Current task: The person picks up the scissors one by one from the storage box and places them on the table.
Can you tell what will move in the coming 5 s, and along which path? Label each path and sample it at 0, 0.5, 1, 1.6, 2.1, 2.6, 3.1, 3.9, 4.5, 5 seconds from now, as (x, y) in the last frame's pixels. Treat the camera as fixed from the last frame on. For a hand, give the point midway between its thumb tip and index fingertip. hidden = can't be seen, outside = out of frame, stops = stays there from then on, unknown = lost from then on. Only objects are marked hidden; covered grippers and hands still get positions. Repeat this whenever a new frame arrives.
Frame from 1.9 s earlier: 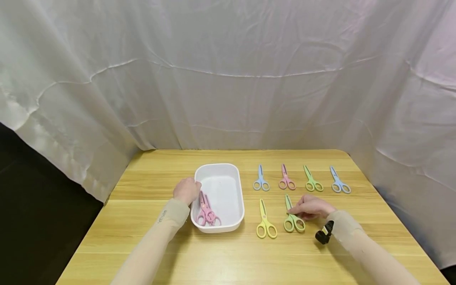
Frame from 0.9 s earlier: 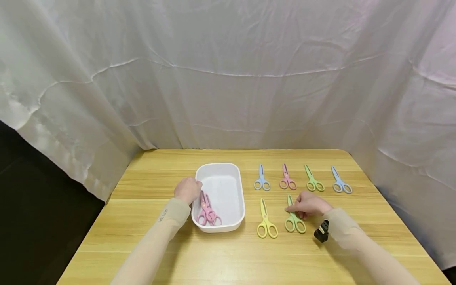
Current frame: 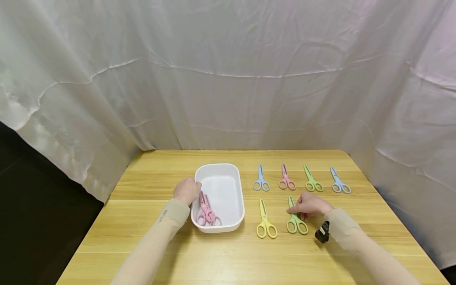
green scissors: (295, 218) (295, 218) (294, 218) (293, 208) stops
left hand: (199, 187) (198, 187) (199, 186) (197, 185) (193, 187) (195, 194) (196, 196) (199, 202) (199, 192) (200, 192)
right hand: (295, 213) (294, 213) (294, 212) (273, 194) (242, 186) (219, 184) (210, 184) (207, 190) (205, 197) (206, 203)

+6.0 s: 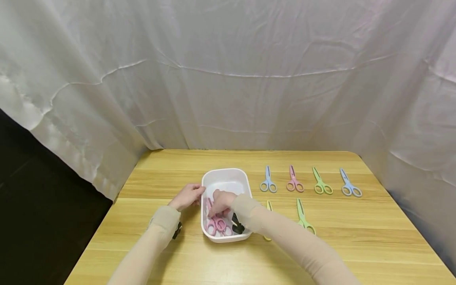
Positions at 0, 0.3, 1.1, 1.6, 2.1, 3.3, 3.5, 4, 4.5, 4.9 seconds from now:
pink scissors: (217, 219) (217, 218) (219, 217) (219, 216) (220, 214) (223, 204) (224, 201) (229, 196) (235, 191) (244, 191)
right hand: (213, 210) (214, 211) (217, 211) (218, 212) (219, 210) (219, 203) (219, 200) (223, 193) (228, 188) (236, 186)

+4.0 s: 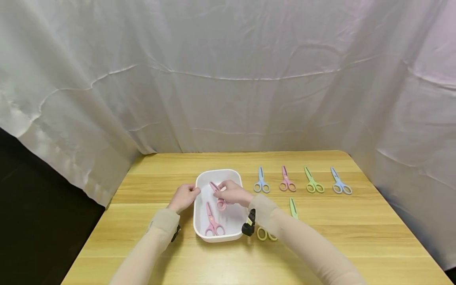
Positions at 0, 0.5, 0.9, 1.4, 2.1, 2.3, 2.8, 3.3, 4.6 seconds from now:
pink scissors: (220, 196) (225, 191) (233, 190) (243, 192) (263, 193) (268, 194) (283, 194) (294, 196) (316, 206)
right hand: (217, 195) (222, 189) (230, 187) (239, 188) (260, 189) (266, 190) (280, 192) (291, 195) (311, 205)

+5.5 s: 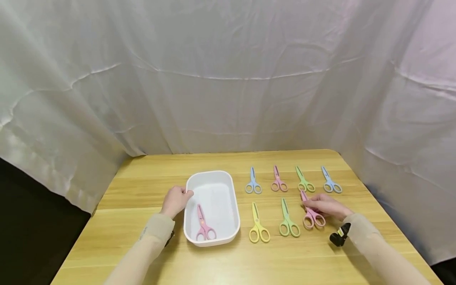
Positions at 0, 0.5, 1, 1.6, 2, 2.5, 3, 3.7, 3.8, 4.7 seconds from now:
pink scissors: (310, 211) (313, 214) (314, 215) (317, 216) stops
right hand: (306, 207) (313, 211) (313, 210) (317, 212) (317, 213) (314, 210) (315, 210) (313, 202) (312, 201) (272, 189)

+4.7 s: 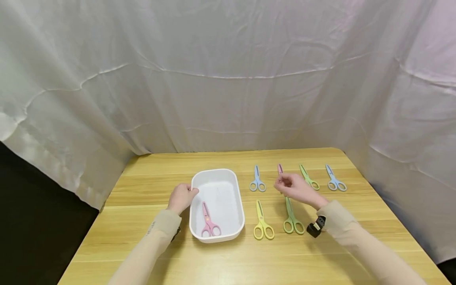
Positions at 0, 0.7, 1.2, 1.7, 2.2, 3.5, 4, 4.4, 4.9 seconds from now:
right hand: (276, 187) (244, 189) (222, 192) (208, 189) (202, 191) (205, 216) (206, 219) (211, 216) (210, 218)

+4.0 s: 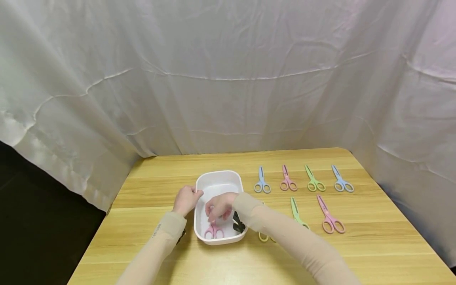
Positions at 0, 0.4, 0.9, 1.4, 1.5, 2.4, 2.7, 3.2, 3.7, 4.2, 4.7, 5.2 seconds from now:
pink scissors: (213, 225) (214, 225) (215, 224) (214, 221) (215, 219) (219, 216) (220, 212) (220, 203) (220, 198) (217, 193) (218, 190) (220, 187)
right hand: (211, 220) (215, 218) (215, 219) (214, 212) (214, 211) (219, 208) (220, 204) (217, 195) (215, 191) (212, 184) (212, 182) (215, 178)

